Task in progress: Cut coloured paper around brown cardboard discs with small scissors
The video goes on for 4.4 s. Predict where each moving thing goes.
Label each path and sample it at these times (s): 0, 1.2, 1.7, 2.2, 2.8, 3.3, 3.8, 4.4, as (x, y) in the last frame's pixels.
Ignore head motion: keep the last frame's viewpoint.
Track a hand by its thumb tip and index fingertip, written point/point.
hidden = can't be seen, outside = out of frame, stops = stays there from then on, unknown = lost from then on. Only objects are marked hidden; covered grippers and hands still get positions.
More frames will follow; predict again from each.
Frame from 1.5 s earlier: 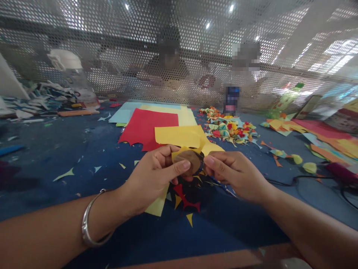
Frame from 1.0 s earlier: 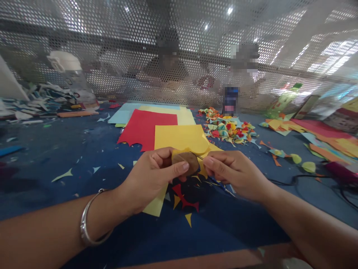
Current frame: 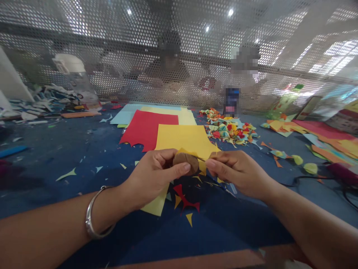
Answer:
large brown cardboard disc: (186, 164) (189, 169) (190, 171) (189, 171) (186, 179) (185, 179) (181, 197) (177, 198)
small scissors: (202, 160) (204, 163) (204, 164) (204, 165) (201, 169) (199, 168) (202, 158) (204, 152)
left hand: (195, 166)/(194, 168) (197, 174)/(196, 179) (199, 176)/(195, 185) (198, 176)/(188, 186) (195, 187)/(185, 193) (194, 190)/(186, 196) (193, 184)/(184, 186) (199, 180)/(195, 168)
right hand: (203, 165)/(216, 180) (204, 165)/(220, 181) (204, 165)/(222, 181) (203, 166)/(220, 180) (201, 171)/(217, 184) (200, 171)/(217, 184) (204, 161)/(217, 176) (206, 156)/(211, 170)

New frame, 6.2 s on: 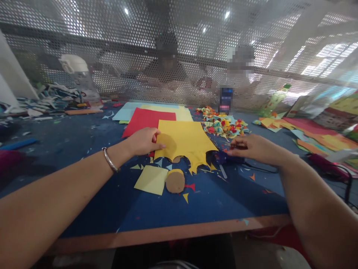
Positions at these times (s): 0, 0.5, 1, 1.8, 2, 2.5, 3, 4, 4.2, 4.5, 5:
small brown cardboard disc: (176, 159) (176, 159) (176, 159) (176, 159) (176, 159) (176, 159) (176, 159) (175, 159) (175, 159) (183, 144) (182, 143)
yellow paper sheet: (183, 140) (182, 141) (181, 141) (182, 120) (182, 122) (177, 106) stops
red paper sheet: (147, 121) (147, 121) (147, 121) (149, 128) (148, 128) (133, 101) (140, 68) (147, 102) (152, 104) (161, 109) (160, 93)
small scissors: (236, 145) (255, 148) (212, 137) (206, 111) (206, 111) (203, 117) (201, 115) (181, 151) (180, 156) (191, 140) (189, 141)
dark blue glue gun: (225, 157) (233, 152) (231, 150) (227, 148) stops
left hand: (165, 146)/(161, 136) (166, 146)/(160, 136) (165, 146)/(161, 136) (143, 130)/(132, 118) (142, 130)/(129, 114) (118, 103)/(116, 103) (127, 100)/(123, 95) (156, 120)/(158, 118) unknown
right hand: (226, 152)/(233, 152) (245, 155)/(249, 154) (204, 143)/(212, 146) (202, 116)/(205, 116) (203, 119)/(205, 118) (198, 122)/(202, 123) (193, 117)/(192, 127) (177, 157)/(178, 154) (176, 165)/(176, 157) (181, 147)/(183, 139) (182, 146)/(182, 135)

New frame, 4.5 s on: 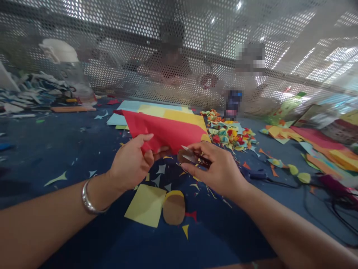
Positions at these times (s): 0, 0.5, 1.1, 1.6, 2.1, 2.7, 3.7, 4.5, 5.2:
small brown cardboard disc: (185, 157) (185, 156) (180, 157) (175, 150) (174, 152) (175, 154) (178, 153) (165, 143) (172, 152)
red paper sheet: (163, 132) (166, 137) (161, 138) (159, 134) (168, 135) (163, 137) (164, 137) (150, 134) (156, 138)
small scissors: (196, 157) (194, 158) (190, 160) (195, 150) (197, 149) (196, 149) (199, 147) (188, 155) (185, 158)
left hand: (154, 137)/(155, 137) (169, 145)/(174, 145) (181, 158)/(181, 149) (173, 151)/(166, 145) (177, 152)/(170, 151) (179, 154)/(175, 156) (179, 152)/(178, 155) (170, 141)/(167, 141) (177, 150)/(173, 150)
right hand: (183, 165)/(186, 154) (184, 164)/(186, 150) (181, 166)/(182, 152) (182, 155)/(190, 171) (181, 151)/(187, 166) (180, 151)/(186, 162) (183, 151)/(188, 162) (188, 147)/(185, 165) (182, 151)/(184, 170)

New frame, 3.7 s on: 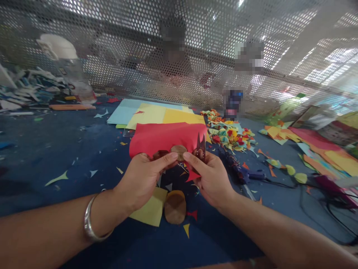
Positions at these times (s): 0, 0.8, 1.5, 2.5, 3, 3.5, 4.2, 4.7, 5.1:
small brown cardboard disc: (179, 153) (165, 144) (172, 152) (174, 151) (175, 155) (167, 149) (172, 155) (175, 157) (174, 158)
red paper sheet: (167, 139) (153, 135) (161, 140) (164, 141) (164, 144) (161, 138) (168, 140) (170, 141) (170, 141)
small scissors: (201, 148) (190, 156) (186, 159) (187, 159) (188, 162) (189, 165) (189, 163) stops
left hand: (181, 153)/(180, 156) (172, 142)/(169, 142) (180, 151)/(175, 151) (181, 153)/(173, 155) (182, 156)/(176, 157) (173, 149)/(168, 153) (179, 156)/(178, 155) (182, 158)/(181, 159) (181, 159)/(180, 162)
right hand: (185, 152)/(189, 162) (190, 148)/(186, 166) (185, 152)/(186, 171) (185, 151)/(188, 173) (185, 152)/(187, 175) (189, 155)/(188, 182) (188, 154)/(189, 178) (186, 156)/(190, 179) (186, 156)/(191, 180)

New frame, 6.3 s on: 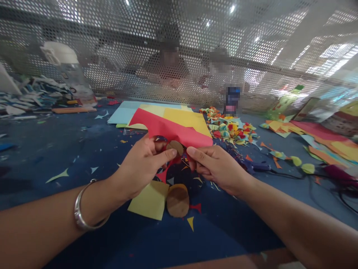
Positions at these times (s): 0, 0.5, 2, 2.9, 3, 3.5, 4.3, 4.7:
small brown cardboard disc: (175, 149) (175, 150) (177, 151) (176, 152) (176, 153) stops
red paper sheet: (169, 129) (170, 129) (176, 131) (175, 133) (175, 134) (172, 135) stops
small scissors: (187, 152) (187, 152) (188, 151) (188, 150) (187, 151) (191, 144) (188, 151) (187, 150)
left hand: (184, 153)/(178, 158) (187, 155)/(183, 146) (184, 153)/(179, 149) (181, 155)/(183, 155) (181, 157)/(184, 156) (185, 157)/(185, 159) (190, 157)/(188, 155) (190, 157)/(188, 155)
right hand: (186, 147)/(194, 171) (186, 147)/(196, 170) (188, 150)/(197, 169) (186, 152)/(197, 169) (186, 152)/(197, 168) (191, 144)/(197, 161) (187, 154)/(195, 168) (187, 154)/(193, 169)

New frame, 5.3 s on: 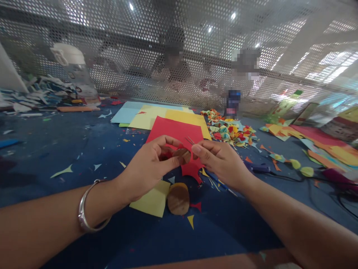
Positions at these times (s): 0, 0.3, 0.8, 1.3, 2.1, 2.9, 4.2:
small brown cardboard disc: (182, 156) (183, 160) (185, 157) (181, 150) (181, 150) (180, 152) (176, 148)
small scissors: (192, 143) (197, 148) (200, 146) (198, 144) (192, 153) (192, 151) (194, 143)
left hand: (192, 158)/(185, 147) (194, 164)/(185, 151) (194, 164)/(185, 153) (191, 153)/(186, 150) (189, 153)/(190, 149) (186, 153)/(185, 155) (186, 146)/(183, 149)
right hand: (191, 148)/(196, 162) (184, 159)/(192, 164) (186, 155)/(194, 162) (189, 151)/(197, 162) (192, 148)/(196, 169) (192, 149)/(199, 170) (196, 144)/(190, 161)

